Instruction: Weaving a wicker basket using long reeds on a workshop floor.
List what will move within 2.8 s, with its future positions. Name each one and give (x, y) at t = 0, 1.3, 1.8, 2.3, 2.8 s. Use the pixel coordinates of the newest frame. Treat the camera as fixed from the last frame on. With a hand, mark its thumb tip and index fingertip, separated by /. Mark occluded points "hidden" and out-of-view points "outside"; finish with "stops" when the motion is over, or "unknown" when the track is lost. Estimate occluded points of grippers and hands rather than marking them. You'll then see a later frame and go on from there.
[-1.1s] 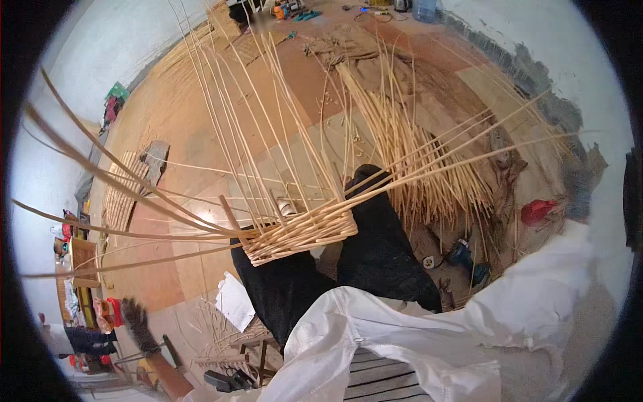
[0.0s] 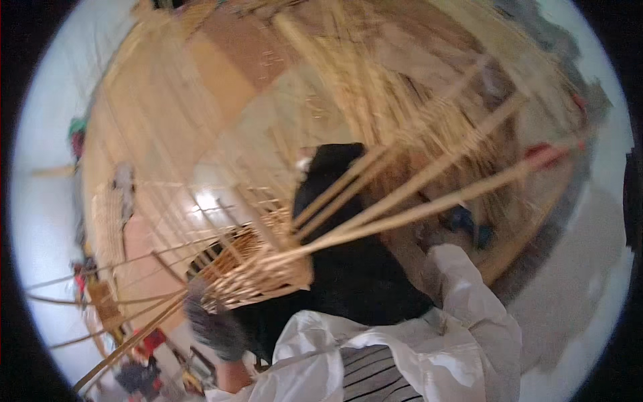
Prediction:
partly woven wicker basket: (256, 269) (254, 259) (253, 253) (259, 251) (258, 261)
tape measure: hidden (183, 229) (210, 193) (218, 191) (402, 231)
left hand: (215, 296)/(201, 283) (158, 242)/(169, 241) (159, 245)/(157, 237) (161, 241)/(166, 243) (230, 306)/(213, 292)
right hand: (408, 208)/(414, 204) (201, 217)/(213, 196) (293, 138)/(306, 123) (300, 135)/(316, 121) (413, 273)/(418, 264)

